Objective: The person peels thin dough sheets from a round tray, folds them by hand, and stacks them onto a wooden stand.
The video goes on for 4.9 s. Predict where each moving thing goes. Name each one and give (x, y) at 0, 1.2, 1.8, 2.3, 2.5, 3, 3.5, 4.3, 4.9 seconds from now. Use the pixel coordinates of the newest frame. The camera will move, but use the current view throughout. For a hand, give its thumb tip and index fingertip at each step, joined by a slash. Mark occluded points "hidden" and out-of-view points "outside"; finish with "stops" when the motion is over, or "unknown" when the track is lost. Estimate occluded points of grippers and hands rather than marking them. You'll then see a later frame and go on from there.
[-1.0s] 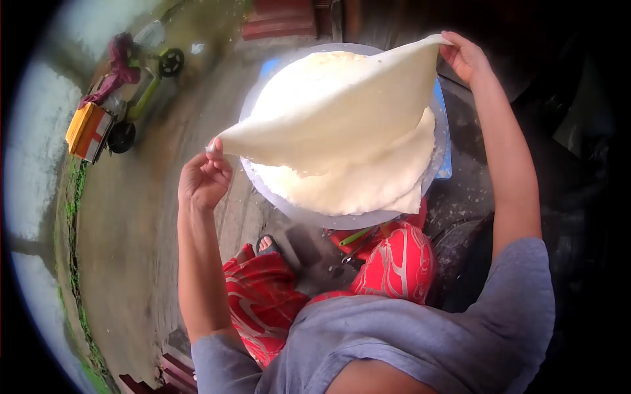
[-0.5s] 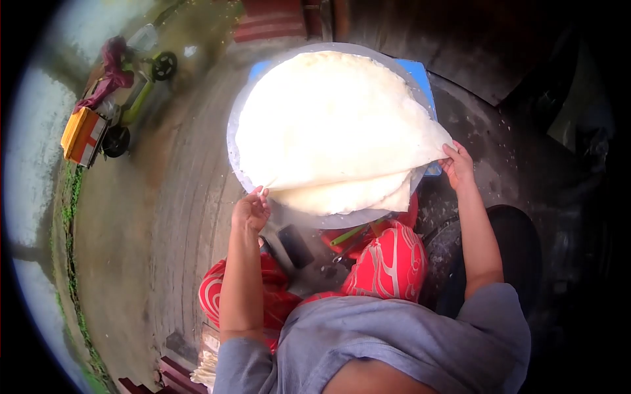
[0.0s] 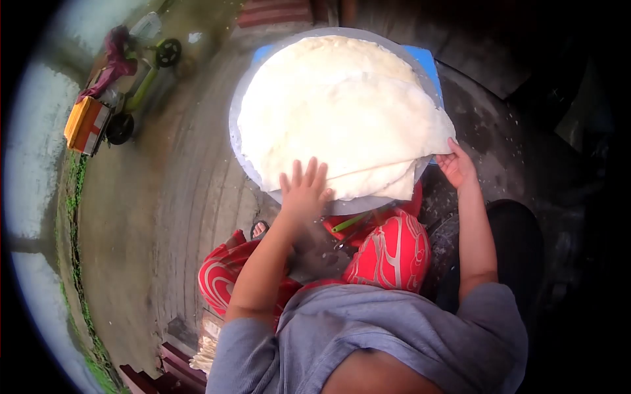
thin white dough sheet: (355, 136) (331, 138) (349, 123) (352, 121) (339, 112) (219, 303) (187, 391) (225, 376) (220, 369)
left hand: (330, 188)/(322, 164) (268, 183)/(253, 185) (363, 140)/(357, 130) (361, 165)/(353, 142) (348, 170)/(338, 152) (165, 318)/(189, 287) outside (213, 376)/(199, 372) (196, 376)/(189, 371)
right hand: (451, 138)/(446, 139) (356, 149)/(353, 128) (385, 119)/(375, 125) (382, 136)/(395, 120) (367, 131)/(372, 117) (188, 325)/(170, 274) outside/(172, 389) (243, 390)/(231, 392) (199, 257)/(197, 252)

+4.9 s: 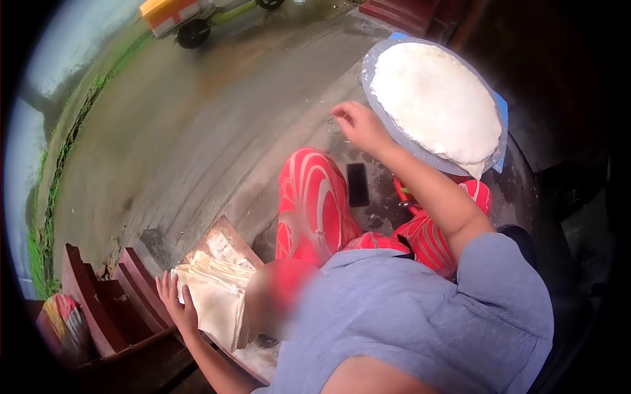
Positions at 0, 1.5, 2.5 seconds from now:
thin white dough sheet: (436, 101) (436, 88) (423, 98)
left hand: (184, 287)/(178, 276) (416, 157)/(418, 141) (427, 160)/(427, 152)
right hand: (339, 122)/(338, 117) (410, 81)/(421, 80) (430, 60)/(433, 61)

